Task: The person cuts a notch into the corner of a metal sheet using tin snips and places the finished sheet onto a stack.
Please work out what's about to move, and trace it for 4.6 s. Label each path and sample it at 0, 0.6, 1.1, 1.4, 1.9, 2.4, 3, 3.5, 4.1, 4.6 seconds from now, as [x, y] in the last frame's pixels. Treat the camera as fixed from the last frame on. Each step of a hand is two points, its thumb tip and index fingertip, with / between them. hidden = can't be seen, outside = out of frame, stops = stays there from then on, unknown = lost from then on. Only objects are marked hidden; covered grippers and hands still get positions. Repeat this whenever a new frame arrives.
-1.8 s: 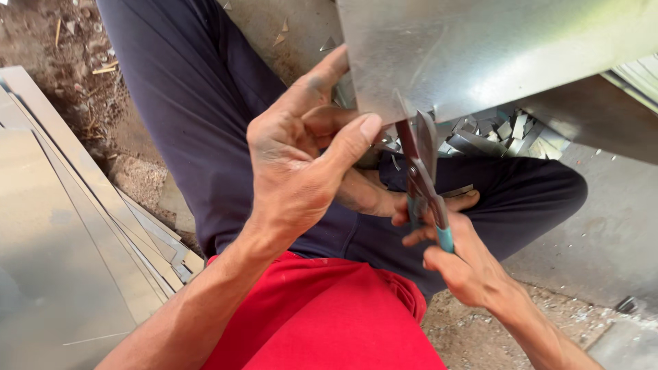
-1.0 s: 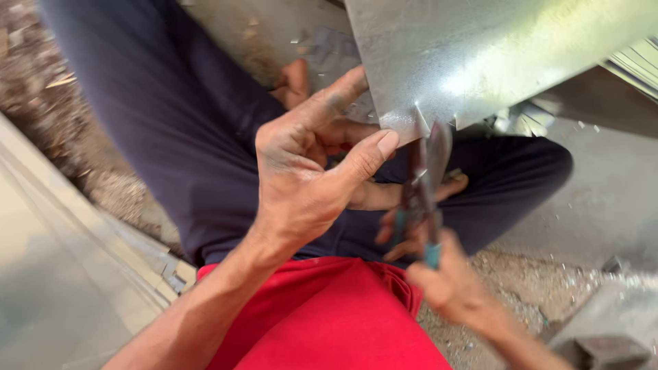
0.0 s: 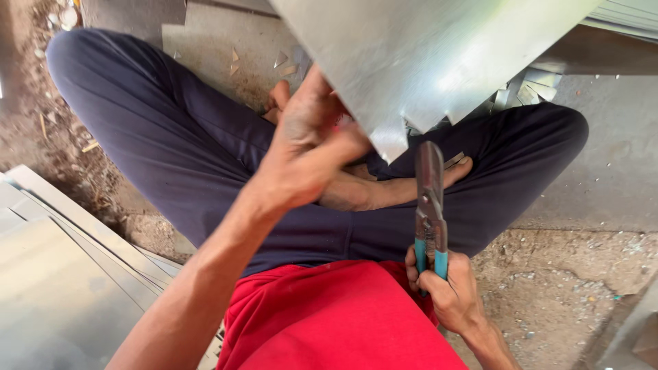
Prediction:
tin snips with teal handles: [430, 211] [464, 212] [469, 222] [475, 215] [473, 224] [462, 218] [416, 222] [407, 214] [443, 208] [437, 199]
shiny metal sheet: [422, 51] [404, 41] [517, 66] [515, 72] [565, 95] [493, 90] [554, 98] [592, 17] outside outside
left hand: [370, 134]/[367, 64] [396, 157]/[403, 143] [526, 167]/[517, 159] [518, 170]/[512, 160] [548, 175]/[541, 162] [520, 166]/[515, 157] [388, 151]/[385, 135] [397, 154]/[372, 126] outside outside
right hand: [428, 275]/[411, 265] [444, 273]/[429, 262] [442, 289]/[427, 242] [452, 284]/[437, 245] [444, 286]/[433, 261] [439, 282]/[425, 264] [432, 298]/[404, 253] [430, 278]/[425, 270] [444, 269]/[430, 255] [429, 260]/[419, 253]

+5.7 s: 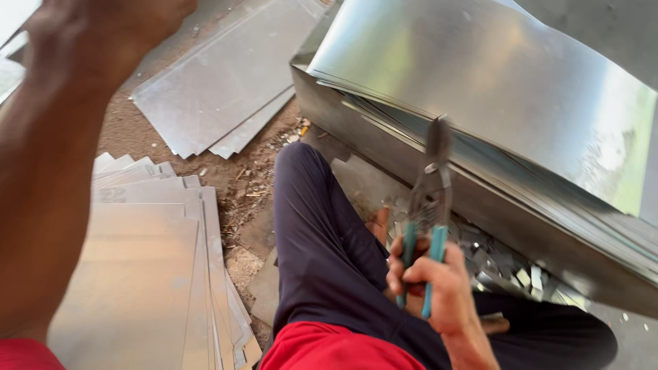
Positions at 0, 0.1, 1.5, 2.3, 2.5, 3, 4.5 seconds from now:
tin snips with teal handles: [430, 206] [401, 201] [420, 207] [432, 241] [468, 255] [476, 266] [494, 280]
metal sheet with corrosion patches: [483, 92] [483, 92] [492, 118] [461, 144] [414, 141] [419, 152] [454, 166]
right hand: [415, 270]/[396, 252] [397, 269]/[380, 255] [399, 250]/[395, 232] [429, 280]/[421, 264] [427, 286]/[424, 255] [436, 293]/[433, 278] [446, 300]/[444, 278]

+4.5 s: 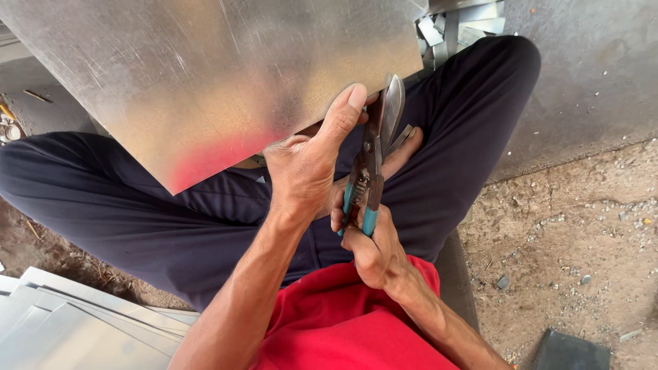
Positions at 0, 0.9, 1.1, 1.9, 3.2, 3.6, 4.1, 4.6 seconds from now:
tin snips with teal handles: [372, 159] [303, 151] [299, 152] [354, 198] [362, 200] [374, 179] [296, 139] [316, 126]
metal sheet with corrosion patches: [221, 67] [94, 73] [95, 84] [244, 49] outside outside outside [7, 25]
left hand: [357, 105]/[352, 90] [162, 182]/[102, 125] [165, 187]/[103, 132] [147, 137]/[145, 129] [287, 17]/[294, 82] [66, 127]/[103, 112] [114, 168]/[104, 135] [60, 172]/[60, 169]
right hand: [353, 236]/[335, 209] [360, 219]/[317, 185] [355, 211]/[320, 183] [375, 258]/[355, 228] [371, 237]/[369, 234] [391, 231]/[383, 230] [351, 190]/[321, 161] [377, 149]/[379, 147]

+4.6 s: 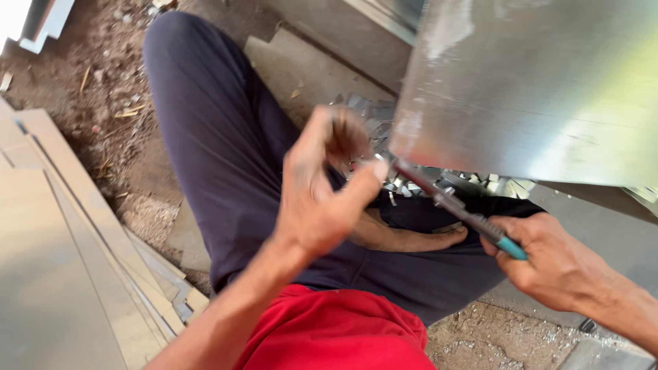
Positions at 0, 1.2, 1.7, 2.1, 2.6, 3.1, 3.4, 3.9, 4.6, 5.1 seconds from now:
tin snips with teal handles: [452, 206] [437, 227] [439, 236] [474, 283] [473, 268] [434, 273] [445, 245] [443, 232] [444, 224] [469, 275]
metal sheet with corrosion patches: [535, 87] [585, 173] [551, 172] [563, 160] [558, 178] [596, 200] [589, 169] [561, 154] [564, 158] [582, 159]
left hand: [393, 147]/[362, 132] [491, 175]/[496, 159] [547, 112]/[520, 124] [577, 224]/[549, 219] [566, 242]/[549, 226] [590, 189]/[585, 168] [500, 202]/[508, 110] [473, 193]/[482, 102] [459, 196]/[488, 133] [569, 205]/[558, 174]
right hand: [501, 258]/[497, 256] [412, 284]/[397, 258] [423, 295]/[410, 278] [443, 327]/[431, 287] [440, 311]/[432, 285] [431, 336]/[414, 299] [447, 316]/[420, 269] [443, 297]/[420, 264] [447, 281]/[437, 272] [435, 316]/[425, 297]

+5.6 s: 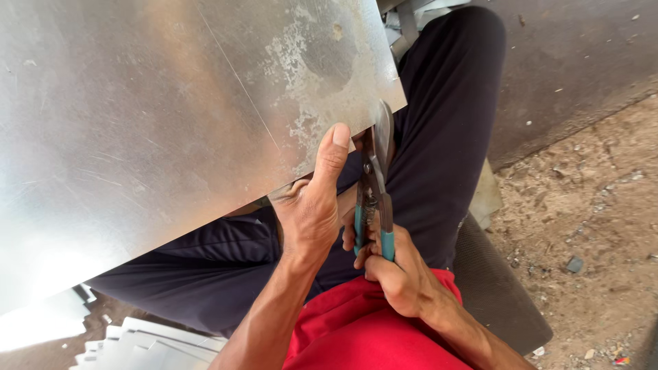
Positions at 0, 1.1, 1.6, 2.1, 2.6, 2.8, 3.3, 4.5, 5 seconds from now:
tin snips with teal handles: [374, 185] [358, 184] [353, 175] [429, 182] [451, 158] [449, 153] [424, 188] [347, 141] [254, 247]
metal sheet with corrosion patches: [175, 113] [158, 120] [166, 129] [236, 89] [249, 65] [244, 58] [172, 105] outside outside
left hand: [340, 139]/[337, 127] [285, 146]/[283, 146] [291, 142]/[288, 141] [302, 132]/[280, 121] [302, 120]/[296, 116] [318, 113]/[309, 103] [202, 178]/[213, 159] outside outside
right hand: [375, 263]/[348, 232] [367, 262]/[340, 229] [365, 247]/[348, 231] [447, 254]/[420, 228] [483, 218]/[455, 199] [482, 213]/[461, 200] [459, 228]/[451, 228] [376, 178]/[373, 174] [303, 259]/[305, 259]

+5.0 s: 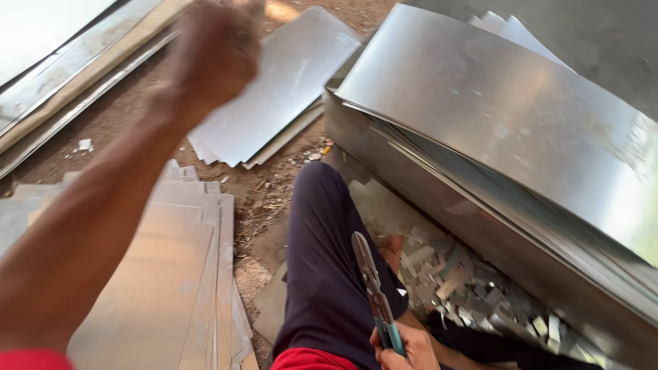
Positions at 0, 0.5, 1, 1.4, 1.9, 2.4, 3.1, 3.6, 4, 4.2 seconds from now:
tin snips with teal handles: [376, 293] [406, 301] [437, 306] [435, 285] [453, 251] [491, 329] [459, 275] [467, 283] [491, 333] [503, 355]
metal sheet with corrosion patches: [377, 111] [237, 77] [237, 77] [237, 77] [237, 77] [237, 77] hidden hidden hidden hidden
shiny metal sheet: [493, 118] [484, 113] [489, 127] [460, 131] [442, 137] [485, 149] [531, 203] [527, 211] [526, 200] [527, 205]
left hand: [251, 38]/[254, 27] [411, 134]/[397, 93] [371, 169]/[363, 158] [362, 189]/[367, 183] [362, 187]/[340, 183] [415, 115]/[414, 141] [448, 196]/[455, 198] [459, 179]/[444, 193] [509, 204]/[485, 225] [562, 279]/[557, 284]
right hand: [389, 350]/[381, 347] [414, 360]/[403, 354] [430, 358]/[419, 343] [446, 342]/[428, 305] [483, 287]/[475, 280] outside [440, 323]/[432, 301] [463, 326]/[457, 315] outside/[447, 341] outside/[448, 350]

